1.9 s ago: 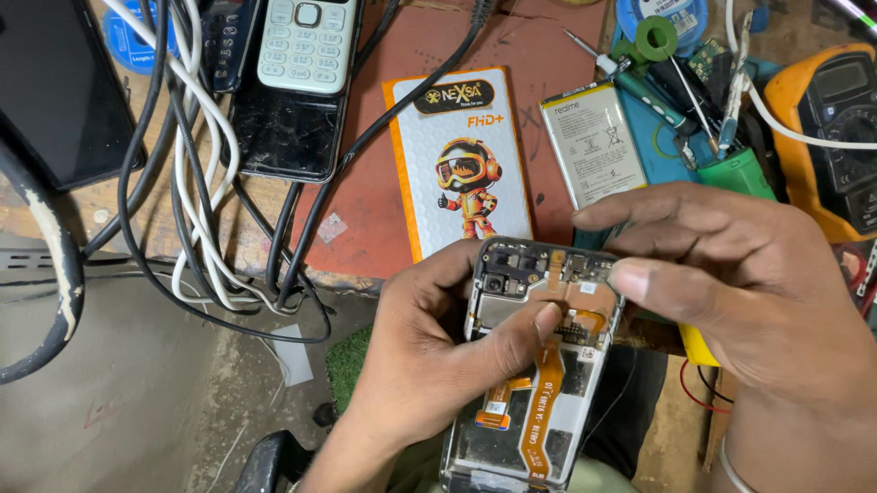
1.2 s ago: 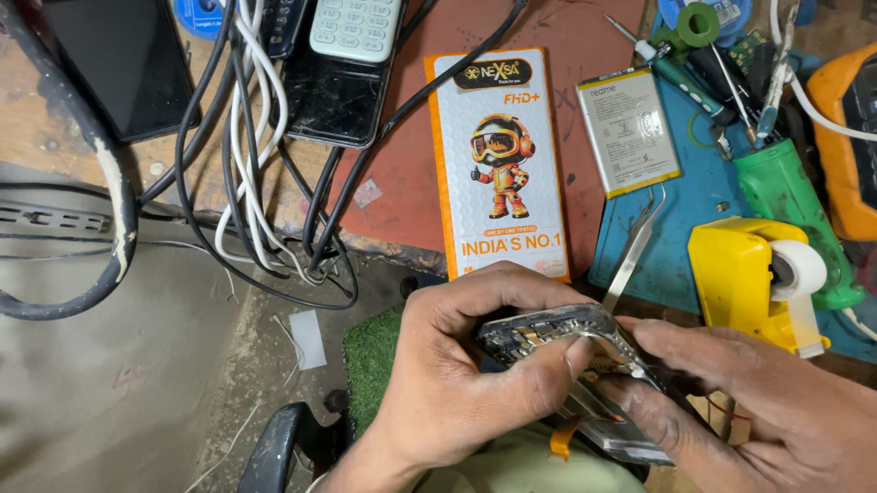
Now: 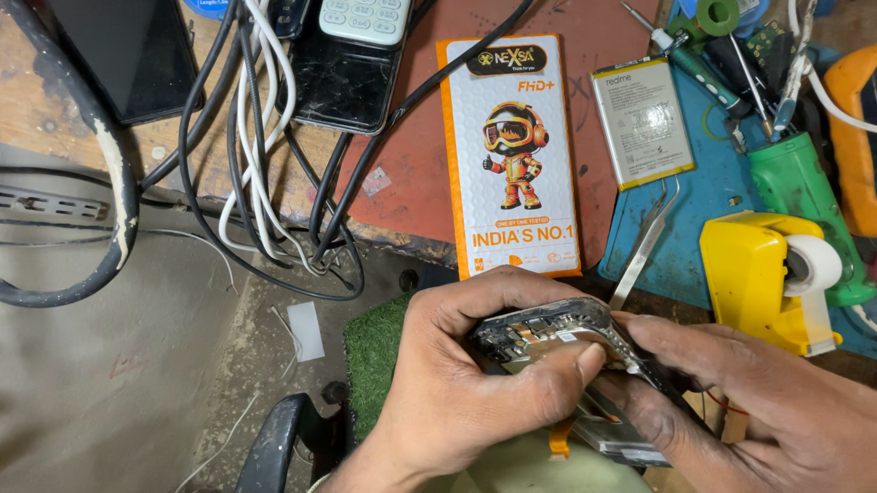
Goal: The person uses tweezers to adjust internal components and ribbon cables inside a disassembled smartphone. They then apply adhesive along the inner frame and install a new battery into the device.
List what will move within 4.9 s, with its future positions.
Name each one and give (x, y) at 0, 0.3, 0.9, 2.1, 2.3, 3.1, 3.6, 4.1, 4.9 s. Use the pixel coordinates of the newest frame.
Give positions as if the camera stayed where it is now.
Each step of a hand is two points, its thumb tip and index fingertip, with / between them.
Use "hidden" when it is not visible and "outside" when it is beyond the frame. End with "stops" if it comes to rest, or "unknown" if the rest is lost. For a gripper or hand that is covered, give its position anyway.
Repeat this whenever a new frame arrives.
disassembled smartphone with orange ribbon cables: (589, 382) (593, 383) (588, 380) (571, 368) (573, 375) (563, 379) stops
left hand: (585, 367)/(587, 323) (586, 373)/(586, 332) (579, 352)/(575, 322) (570, 341)/(571, 317) (566, 331)/(573, 319) (544, 328)/(559, 320) (549, 329)/(566, 314) (551, 335)/(563, 326) (549, 347)/(558, 333)
right hand: (637, 392)/(637, 314) (636, 412)/(624, 318) (630, 404)/(620, 317) (640, 386)/(636, 329) (640, 395)/(635, 334) (614, 371)/(622, 330) (626, 400)/(625, 345) (619, 396)/(614, 341) (609, 368)/(622, 328)

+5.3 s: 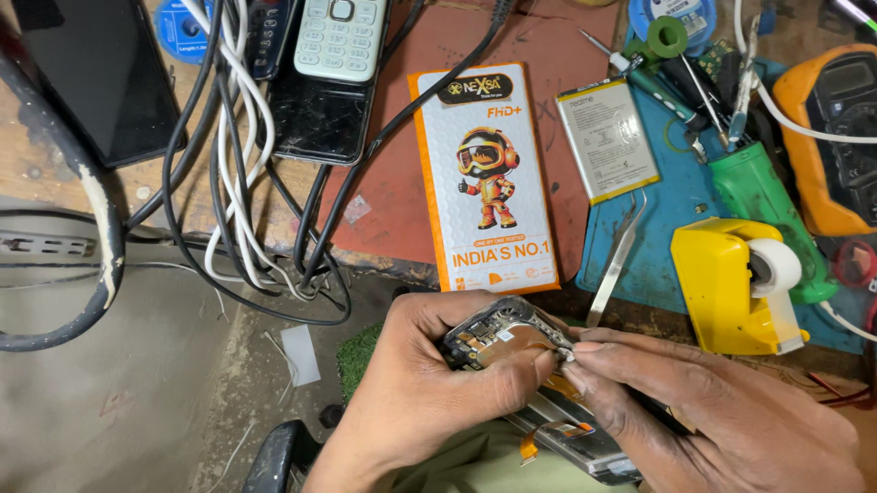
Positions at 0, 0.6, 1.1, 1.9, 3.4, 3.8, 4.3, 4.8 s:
disassembled smartphone with orange ribbon cables: (545, 388) (537, 386) (536, 389) (539, 387) (540, 379) (548, 376) (550, 364) (491, 223)
left hand: (540, 371)/(544, 360) (530, 361)/(535, 360) (528, 362)/(534, 359) (531, 361)/(537, 358) (529, 353)/(536, 344) (529, 351)/(540, 345) (505, 320)/(510, 312) (395, 236)/(406, 223)
right hand: (593, 388)/(602, 338) (600, 404)/(599, 354) (605, 413)/(582, 364) (596, 405)/(587, 359) (592, 382)/(591, 354) (596, 389)/(593, 322) (593, 370)/(656, 237) (621, 331)/(741, 234)

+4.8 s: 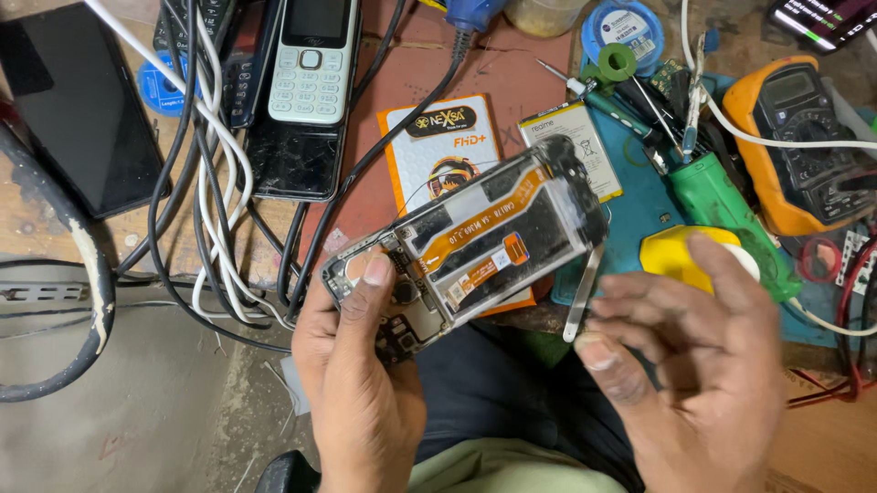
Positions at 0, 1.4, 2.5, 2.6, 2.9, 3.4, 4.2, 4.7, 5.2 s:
disassembled smartphone with orange ribbon cables: (463, 246) (483, 233) (459, 228) stops
left hand: (371, 266)/(382, 252) (466, 320)/(457, 214) (503, 290)/(489, 271) (501, 290)/(490, 269) stops
right hand: (596, 342)/(702, 241) (511, 203)/(480, 180) (563, 290)/(538, 259) (567, 291)/(538, 259) (548, 285)/(538, 257) (553, 291)/(527, 264) (564, 302)/(523, 267) (547, 299)/(520, 267) (547, 315)/(518, 274)

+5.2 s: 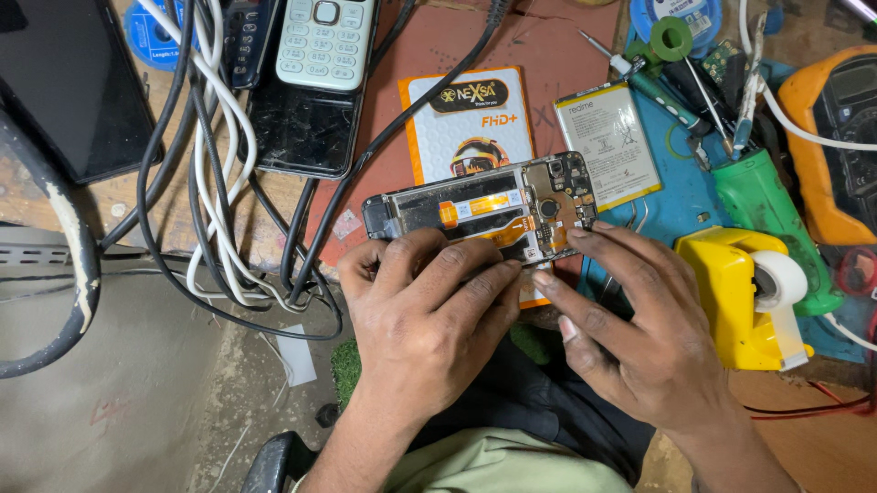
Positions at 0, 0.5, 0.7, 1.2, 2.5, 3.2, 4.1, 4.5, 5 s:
left hand: (517, 289)/(511, 263) (515, 287)/(510, 262) (517, 287)/(512, 262) (515, 287)/(511, 262) (513, 287)/(510, 261) (493, 294)/(488, 262) (490, 288)/(488, 259) stops
right hand: (568, 319)/(542, 275) (569, 312)/(545, 271) (573, 310)/(545, 271) (576, 310)/(547, 272) (564, 315)/(541, 272) (550, 304)/(527, 260) (549, 304)/(523, 264) (540, 310)/(520, 263) (533, 315)/(513, 266)

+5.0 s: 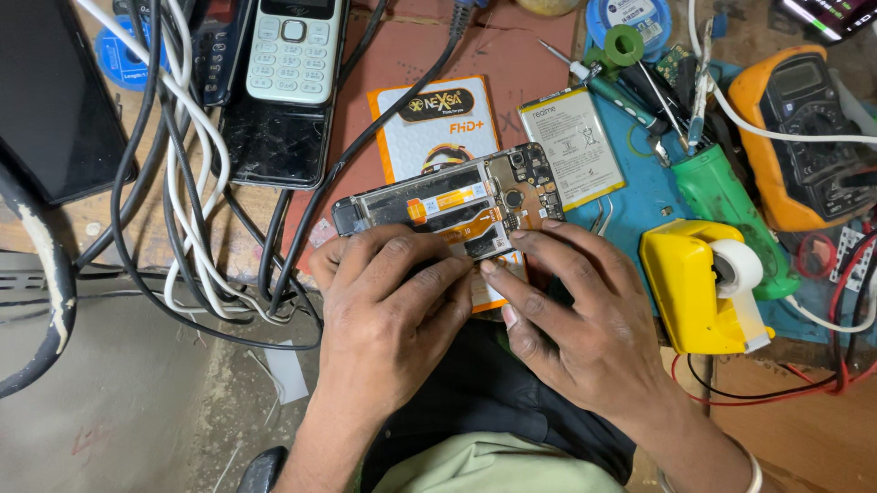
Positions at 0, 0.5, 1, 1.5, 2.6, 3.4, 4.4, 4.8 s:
left hand: (469, 286)/(461, 262) (462, 288)/(456, 259) (463, 288)/(458, 259) (463, 290)/(458, 259) (449, 296)/(437, 261) (450, 287)/(438, 260) (440, 293)/(435, 259) (440, 295)/(439, 256)
right hand: (512, 314)/(490, 267) (512, 308)/(488, 266) (512, 311)/(486, 268) (505, 325)/(481, 269) (509, 311)/(472, 267) (501, 305)/(474, 263) (487, 315)/(462, 270) (570, 278)/(557, 245)

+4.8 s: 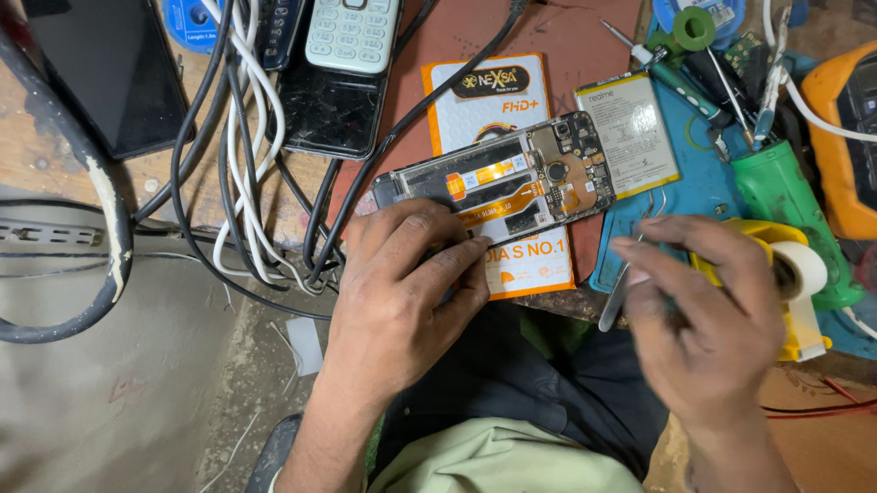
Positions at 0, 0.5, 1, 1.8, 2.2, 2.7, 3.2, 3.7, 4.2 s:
disassembled smartphone with orange ribbon cables: (495, 188) (504, 184) (503, 170) (504, 166) stops
curved metal tweezers: (629, 266) (636, 270) (674, 265) (625, 257) (624, 259) (610, 268) (606, 272) (600, 274) (595, 277)
left hand: (478, 280)/(482, 240) (496, 272)/(501, 239) (513, 247)/(509, 222) (512, 247)/(503, 223) (511, 244)/(506, 223) (497, 250)/(490, 235) (489, 264)/(484, 241) (490, 263)/(485, 243) (476, 273)/(471, 247)
right hand: (615, 273)/(605, 237) (653, 269)/(641, 244) (614, 246)/(628, 223) (566, 254)/(575, 239) (562, 253)/(574, 234) (549, 260)/(565, 241) (543, 263)/(559, 239) (538, 269)/(554, 244) (529, 270)/(550, 244)

